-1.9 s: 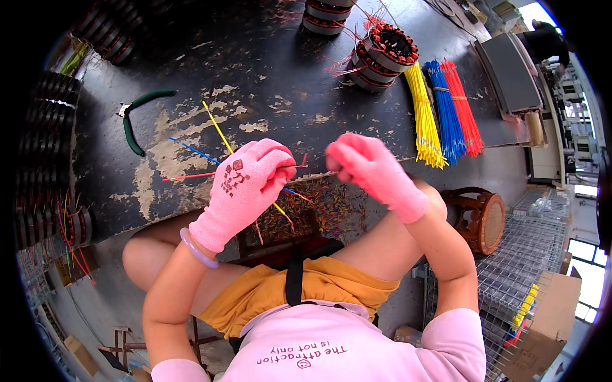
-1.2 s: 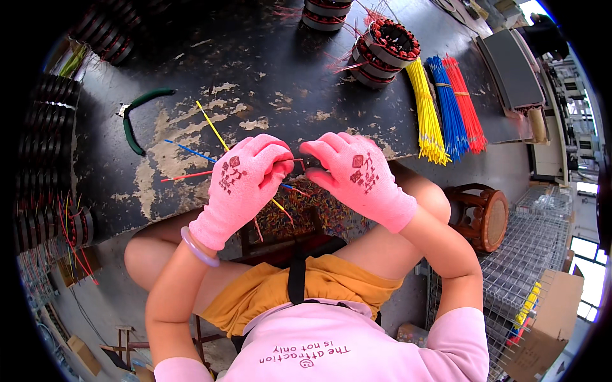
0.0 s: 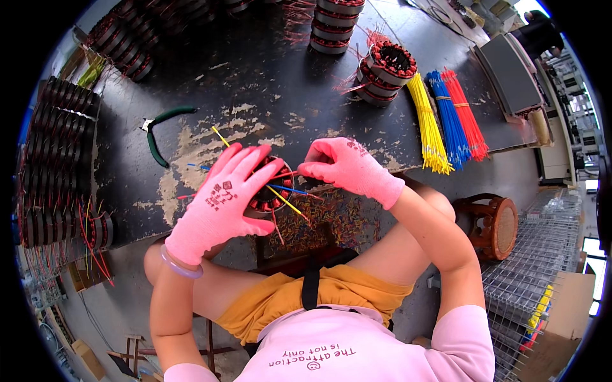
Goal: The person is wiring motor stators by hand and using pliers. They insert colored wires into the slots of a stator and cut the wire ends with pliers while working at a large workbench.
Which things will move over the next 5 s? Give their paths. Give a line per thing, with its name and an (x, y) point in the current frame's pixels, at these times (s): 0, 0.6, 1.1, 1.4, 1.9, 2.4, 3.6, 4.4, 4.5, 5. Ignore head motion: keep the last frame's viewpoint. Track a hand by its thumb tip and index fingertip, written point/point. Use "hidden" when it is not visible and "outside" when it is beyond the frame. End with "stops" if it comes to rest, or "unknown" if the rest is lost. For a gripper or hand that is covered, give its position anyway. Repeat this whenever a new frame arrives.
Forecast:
wound stator with colored leads: (271, 184) (269, 187) (276, 189) (277, 187) (281, 191) (283, 193) (288, 191) (259, 177) (249, 170) (238, 163)
tall stack of stators: (334, 24) (331, 23) (266, 22) (202, 38) (168, 43) (153, 38) (153, 38) hidden hidden hidden
green-handled cutting pliers: (156, 127) (156, 127) (156, 127) (156, 127) (156, 127) (156, 127) (156, 127) (209, 99) (289, 116) (314, 177)
red lead wire: (241, 185) (246, 186) (252, 188) (253, 188) (251, 192) (256, 193) (263, 194) (237, 179) (229, 170) (222, 162)
left hand: (267, 216)/(278, 160) (270, 219)/(283, 166) (278, 221)/(288, 167) (278, 221)/(289, 165) (282, 223)/(291, 164) (285, 223)/(292, 169) (288, 221)/(294, 167) (272, 207)/(264, 154) (260, 199)/(252, 146) (240, 192)/(240, 138)
right hand: (306, 169)/(311, 169) outside/(349, 11) (274, 2)/outside (203, 16)/(214, 15) (184, 36)/(198, 41) (195, 26)/(199, 37) (140, 107)/(168, 93) (217, 110)/(227, 120) (294, 143)/(286, 143) (316, 194)/(311, 198)

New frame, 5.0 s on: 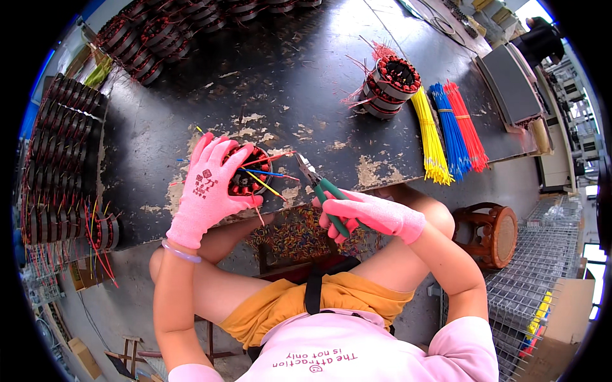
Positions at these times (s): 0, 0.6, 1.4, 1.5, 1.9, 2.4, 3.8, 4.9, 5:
wound stator with colored leads: (247, 171) (247, 170) (244, 173) (244, 173) (242, 172) (242, 172) (175, 200) (167, 210) (168, 211)
green-handled cutting pliers: (321, 187) (313, 174) (314, 179) (313, 177) (315, 188) (308, 175) (183, 118) (181, 127) (181, 127)
red lead wire: (231, 169) (226, 169) (232, 180) (232, 180) (232, 187) (233, 187) (167, 213) (159, 225) (159, 226)
left hand: (248, 199)/(250, 146) (255, 197)/(249, 145) (251, 197)/(235, 150) (252, 197)/(233, 151) (250, 195)/(227, 149) (252, 194)/(229, 146) (185, 218)/(158, 178) (175, 224)/(147, 186) (175, 223)/(146, 187)
right hand: (323, 203)/(317, 207) (313, 182)/(312, 194) (312, 187)/(312, 200) (314, 181)/(312, 198) (324, 188)/(309, 210) (312, 174)/(305, 197) (194, 139)/(210, 109) (383, 118)/(403, 96) (379, 114)/(398, 93)

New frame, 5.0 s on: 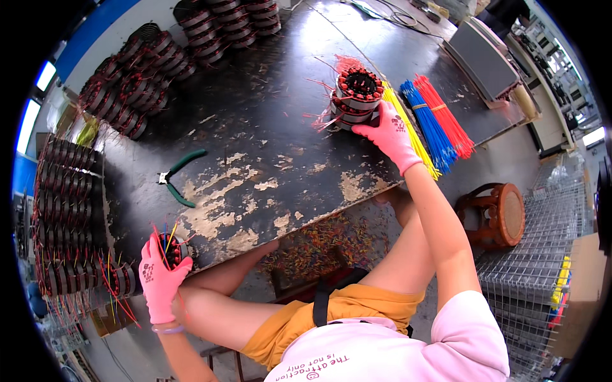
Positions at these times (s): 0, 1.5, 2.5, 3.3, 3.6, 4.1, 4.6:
wound stator with colored leads: (176, 253) (113, 274) (120, 280) stops
short stack of stators: (353, 109) (316, 93) stops
stator with red windings: (361, 88) (321, 74) (266, 190) (268, 195) (269, 195) (268, 195) (265, 209)
left hand: (184, 263)/(152, 233) (118, 276)/(92, 263) (253, 238)/(238, 212) (278, 217)/(277, 196) (283, 214)/(280, 194) (283, 214)/(279, 192) (270, 237)/(277, 217)
right hand: (355, 129)/(370, 102) (346, 139)/(342, 118) (275, 219)/(270, 204) (423, 162)/(429, 165) (425, 160)/(430, 162) (430, 159)/(433, 160) (468, 201)/(466, 201)

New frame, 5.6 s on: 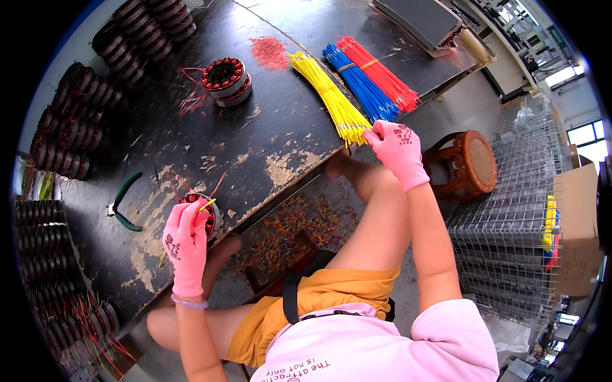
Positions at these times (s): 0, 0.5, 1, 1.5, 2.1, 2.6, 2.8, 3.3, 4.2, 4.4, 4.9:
stator with red windings: (200, 216) (198, 231) (206, 232) (206, 233) (210, 235) (216, 234) (220, 235) (218, 219) hidden hidden hidden
yellow lead wire: (187, 227) (191, 241) (176, 234) (178, 233) (184, 228) (181, 236) (183, 239) (190, 237) (195, 233) stops
left hand: (199, 217)/(200, 201) (199, 244)/(195, 230) (196, 220)/(194, 207) (194, 215)/(194, 203) (201, 205)/(197, 190) (212, 211)/(211, 202) (214, 211)/(212, 202) (220, 208)/(216, 203) (227, 212)/(221, 205) stops
right hand: (365, 134)/(377, 140) (228, 214)/(220, 198) (237, 217)/(238, 210) (215, 195)/(216, 198) (225, 204)/(220, 203) (224, 196)/(221, 190) (224, 192)/(222, 191) (223, 189)/(225, 188) (242, 203)/(234, 195) (228, 197)/(235, 202) (240, 203)/(241, 200)

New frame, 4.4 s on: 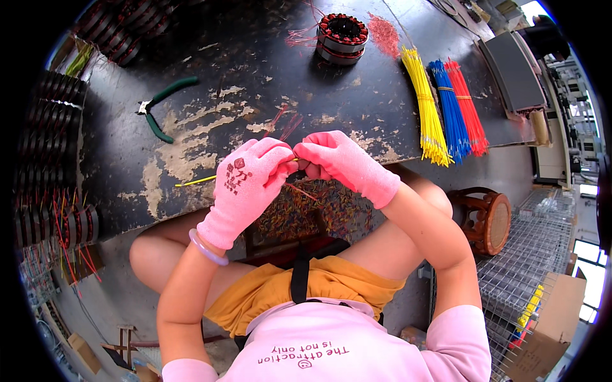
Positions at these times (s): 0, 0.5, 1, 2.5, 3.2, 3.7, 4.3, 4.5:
stator with red windings: hidden hidden hidden hidden (254, 183) (253, 183) (262, 184) (269, 183)
yellow lead wire: (239, 171) (244, 171) (235, 173) (239, 174) (252, 172) (252, 170) (250, 172) (231, 179)
blue lead wire: hidden hidden hidden hidden hidden (458, 116) (216, 164) (232, 171)
left hand: (287, 168)/(287, 159) (286, 167)/(286, 160) (281, 170)/(281, 165) (284, 171)/(282, 165) (256, 151)/(260, 138) (255, 152)/(259, 133) (244, 155)/(260, 127) (261, 151)/(264, 125)
right hand: (295, 150)/(297, 158) (306, 163)/(304, 160) (337, 172)/(348, 178) (305, 159)/(318, 153) (347, 143)/(349, 141) (472, 164)/(467, 176) (301, 147)/(304, 145) (272, 152)/(275, 155)

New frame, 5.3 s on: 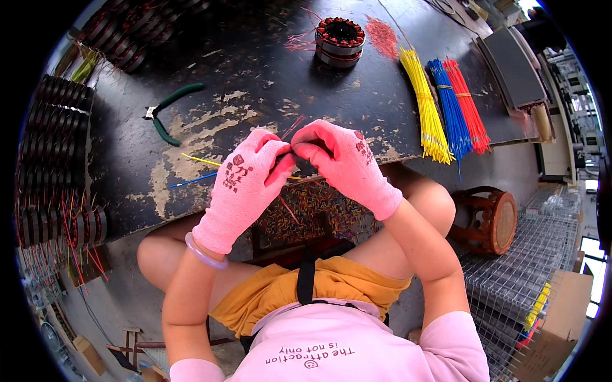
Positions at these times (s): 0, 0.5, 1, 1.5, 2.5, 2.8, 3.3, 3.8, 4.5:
stator with red windings: (277, 172) hidden hidden hidden hidden hidden hidden (270, 179) (263, 181)
blue lead wire: (230, 171) (241, 171) (240, 171) (243, 169) (246, 171) (247, 168) (248, 169) (242, 177) (246, 175)
left hand: (286, 163)/(285, 152) (286, 167)/(288, 156) (289, 169)/(290, 161) (291, 170)/(293, 161) (287, 176)/(294, 168) (288, 174)/(294, 164) (292, 173)/(295, 165) (259, 165)/(266, 146) (257, 162)/(268, 142)
right hand: (302, 148)/(298, 144) (304, 166)/(301, 145) (307, 158)/(303, 149) (308, 166)/(302, 174) (349, 173)/(348, 182) (308, 177)/(315, 165) (311, 174)/(323, 169) (295, 168)/(308, 171) (453, 157)/(481, 151)

